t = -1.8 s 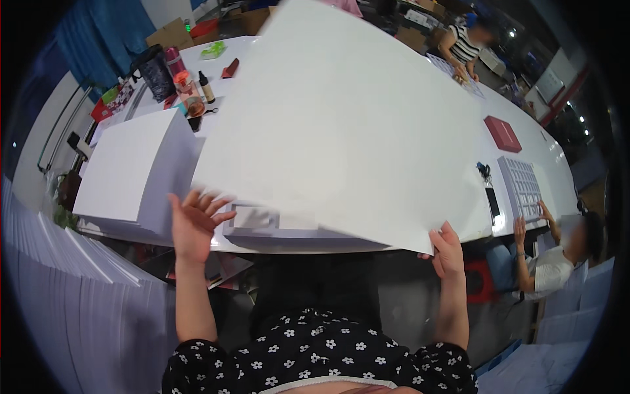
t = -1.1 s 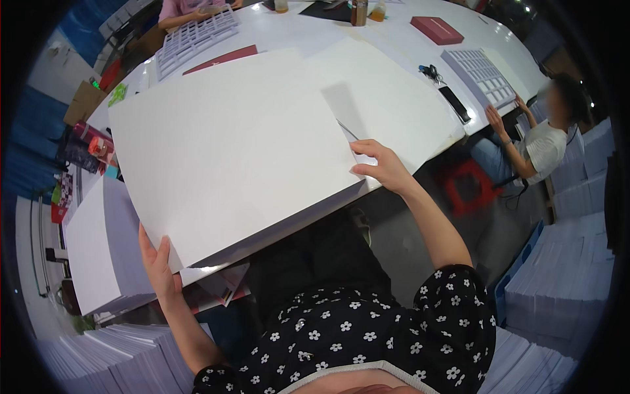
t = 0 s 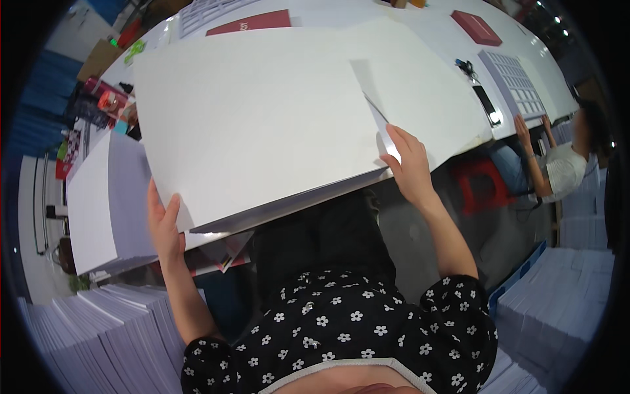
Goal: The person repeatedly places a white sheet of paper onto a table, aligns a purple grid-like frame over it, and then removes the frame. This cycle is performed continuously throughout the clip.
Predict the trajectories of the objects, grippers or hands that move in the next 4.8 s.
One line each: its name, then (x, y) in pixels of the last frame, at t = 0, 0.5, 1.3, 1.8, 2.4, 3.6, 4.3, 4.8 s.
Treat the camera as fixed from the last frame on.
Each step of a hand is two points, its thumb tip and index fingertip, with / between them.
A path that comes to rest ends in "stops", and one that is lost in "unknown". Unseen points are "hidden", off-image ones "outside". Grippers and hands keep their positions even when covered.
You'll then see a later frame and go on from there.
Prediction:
white paper sheet: (258, 123) (256, 127) (260, 145) (260, 147) (273, 136) (261, 133) (257, 137) (255, 144)
left hand: (176, 196)/(160, 173) (183, 198)/(166, 176) (188, 194)/(179, 174) (189, 195)/(183, 176) (185, 200)/(177, 181) (183, 205)/(173, 182) (199, 200)/(188, 176) (198, 197)/(189, 176)
right hand: (379, 158)/(387, 129) (354, 196)/(345, 169) (358, 189)/(350, 166) (358, 191)/(350, 167) (346, 201)/(344, 169) (311, 66)/(320, 54) (261, 91)/(267, 63) (188, 134)/(183, 107)

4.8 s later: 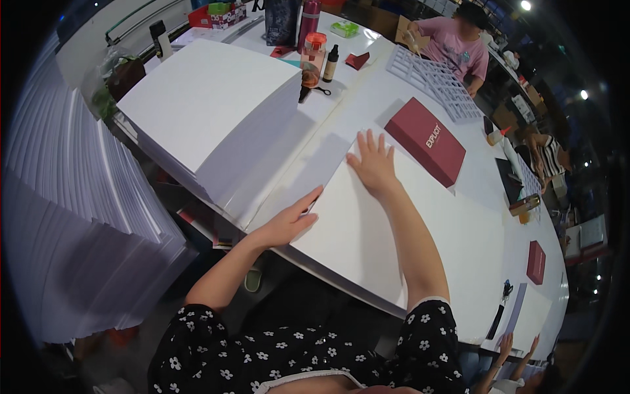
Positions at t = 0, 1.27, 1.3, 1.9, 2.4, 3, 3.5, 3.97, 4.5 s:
purple grid frame: (435, 83) (435, 83) (435, 83) (435, 83) (435, 83) (435, 83) (435, 83) (431, 137) (439, 130)
left hand: (314, 216)/(321, 190) (258, 168)/(255, 154) (258, 168)/(256, 154) (263, 179)/(260, 165) (279, 192)/(274, 175) (281, 194)/(275, 176) (275, 195)/(271, 178) stops
right hand: (347, 158)/(362, 134) (427, 294)/(445, 292) (427, 294)/(445, 292) (426, 295)/(444, 292) (431, 303)/(447, 294) (435, 306)/(451, 294) (469, 210)/(485, 192) (431, 181)/(438, 145) (436, 173)/(443, 142)

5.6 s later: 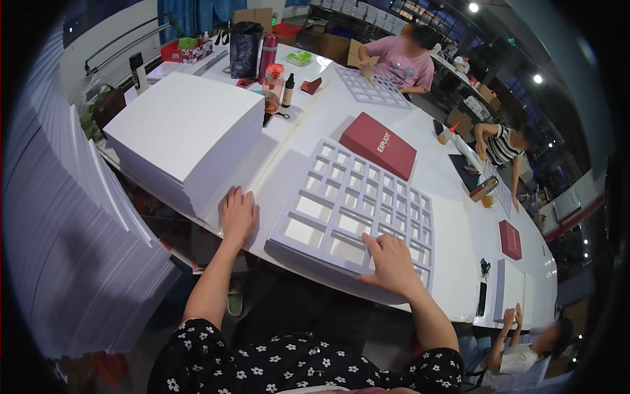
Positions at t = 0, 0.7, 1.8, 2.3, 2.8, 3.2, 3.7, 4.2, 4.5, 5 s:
white paper sheet: (455, 256) (455, 256) (455, 256) (455, 256) (450, 257) (449, 262) (447, 262) (448, 259) (415, 201) (373, 206)
left hand: (256, 208)/(249, 193) (248, 218)/(244, 200) (267, 243)/(260, 228) (252, 233)/(248, 213) (222, 203)/(225, 191) (233, 206)/(236, 195) (237, 214)/(243, 206) (267, 214)/(275, 207) (274, 187)/(296, 190) (287, 208)/(284, 178)
right hand: (362, 279)/(366, 237) (399, 296)/(426, 271) (403, 308)/(414, 298) (417, 305)/(431, 301) (424, 313)/(426, 313) (425, 321)/(429, 324) (435, 320)/(430, 324) (461, 313)/(462, 306) (450, 295)/(450, 287) (428, 280)/(434, 272)

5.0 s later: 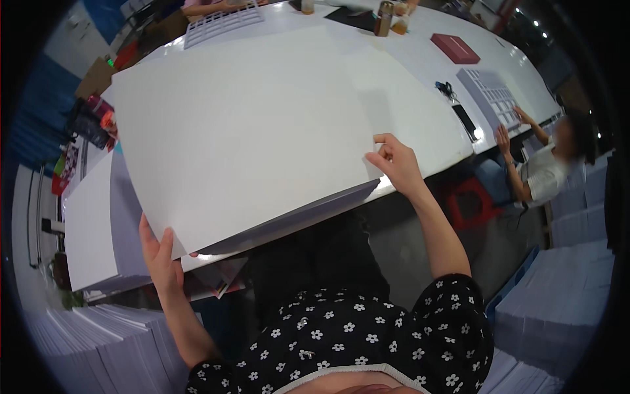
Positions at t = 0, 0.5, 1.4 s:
right hand: (371, 156)/(374, 142) (367, 171)/(363, 149) (365, 172)/(361, 151)

